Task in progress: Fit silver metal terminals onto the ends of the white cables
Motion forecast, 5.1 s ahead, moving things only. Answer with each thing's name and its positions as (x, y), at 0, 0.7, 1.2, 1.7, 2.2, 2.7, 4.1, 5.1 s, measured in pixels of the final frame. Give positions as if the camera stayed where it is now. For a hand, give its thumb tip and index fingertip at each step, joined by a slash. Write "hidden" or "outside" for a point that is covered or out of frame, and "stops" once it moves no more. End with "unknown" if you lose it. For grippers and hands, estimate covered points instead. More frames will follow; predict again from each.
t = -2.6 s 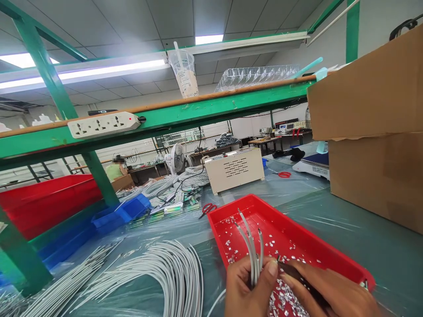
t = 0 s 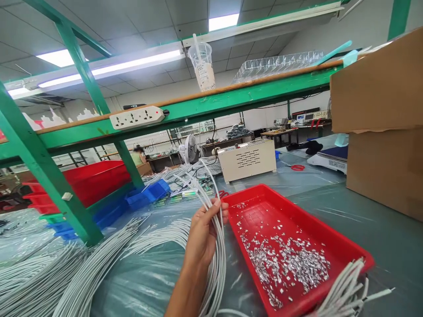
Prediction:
bunch of white cables: (217, 236) (255, 227) (258, 229) (256, 222) (253, 224) (256, 225) (264, 231) (262, 232)
small black snips: hidden hidden (298, 211) (303, 226) (292, 237) (302, 229) (304, 241) (304, 241)
left hand: (222, 203)/(221, 202) (265, 225)/(263, 227) (274, 236)/(267, 236) (276, 216)/(274, 208) (278, 220)/(278, 223) (275, 221)/(277, 224) (283, 231)/(290, 233) (282, 234)/(284, 237)

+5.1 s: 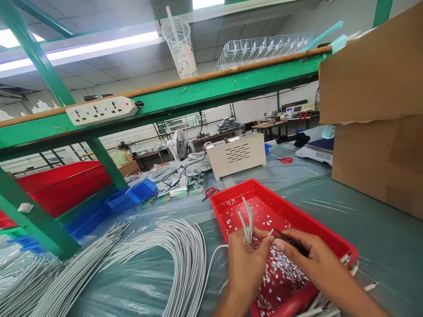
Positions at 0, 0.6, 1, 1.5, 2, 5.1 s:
bunch of white cables: (249, 235) (259, 240) (261, 240) (259, 239) (262, 242) (255, 243)
small black snips: (292, 243) (302, 239) (303, 238) (304, 237) (304, 237) (347, 235)
left hand: (269, 236)/(272, 238) (278, 240)/(279, 243) (282, 241)/(283, 244) (279, 239)/(284, 242) (280, 240)/(283, 240) (287, 250)/(277, 246)
right hand: (275, 245)/(274, 247) (277, 239)/(277, 237) (279, 237)/(282, 242) (279, 240)/(277, 234) (280, 238)/(280, 237) (318, 237)/(306, 227)

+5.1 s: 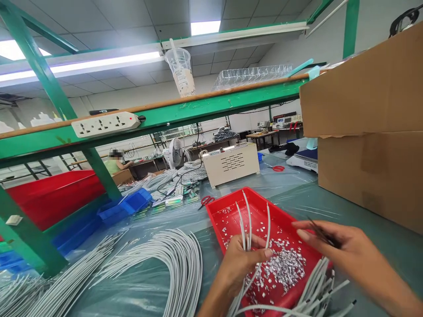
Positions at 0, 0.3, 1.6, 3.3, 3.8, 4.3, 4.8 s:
bunch of white cables: (248, 247) (246, 243) (244, 236) (245, 235) (248, 236) (250, 237) (245, 237)
small black snips: (323, 234) (303, 223) (340, 259) (284, 235) (282, 239) (283, 239) (284, 243)
left hand: (275, 252)/(268, 248) (270, 244)/(262, 245) (259, 233)/(256, 229) (261, 229)/(262, 229) (265, 232)/(267, 233) (265, 232)/(269, 245) (268, 239)/(266, 242)
right hand: (300, 237)/(291, 229) (280, 220)/(276, 219) (302, 255)/(291, 242) (271, 240)/(263, 236) (270, 243)/(268, 251) (271, 243)/(270, 253) (273, 245)/(264, 251)

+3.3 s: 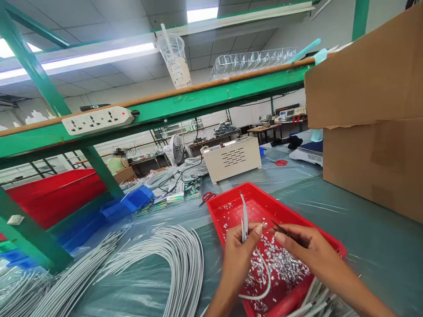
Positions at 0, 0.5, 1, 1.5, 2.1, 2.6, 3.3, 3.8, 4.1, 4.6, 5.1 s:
bunch of white cables: (245, 233) (248, 234) (250, 235) (246, 235) (249, 237) (254, 241) (258, 242) (255, 239) (258, 240) (257, 241) (250, 239)
small black snips: (287, 233) (285, 237) (286, 238) (287, 241) (290, 239) (296, 237) (298, 237) (298, 238) (299, 238) (298, 240) (301, 236)
left hand: (263, 227)/(263, 226) (266, 230)/(269, 231) (267, 230)/(271, 243) (270, 238)/(268, 240) (265, 236)/(268, 239) (273, 234)/(280, 245) (274, 233)/(283, 257) (270, 232)/(282, 253) (273, 234)/(285, 255) (273, 241)/(283, 263) (273, 236)/(275, 236)
right hand: (273, 238)/(264, 234) (272, 241)/(270, 250) (273, 242)/(272, 253) (275, 244)/(266, 250) (271, 242)/(271, 243) (274, 240)/(274, 232) (276, 238)/(275, 237) (275, 236)/(275, 239) (277, 237)/(278, 246) (275, 243)/(277, 248) (279, 233)/(275, 232)

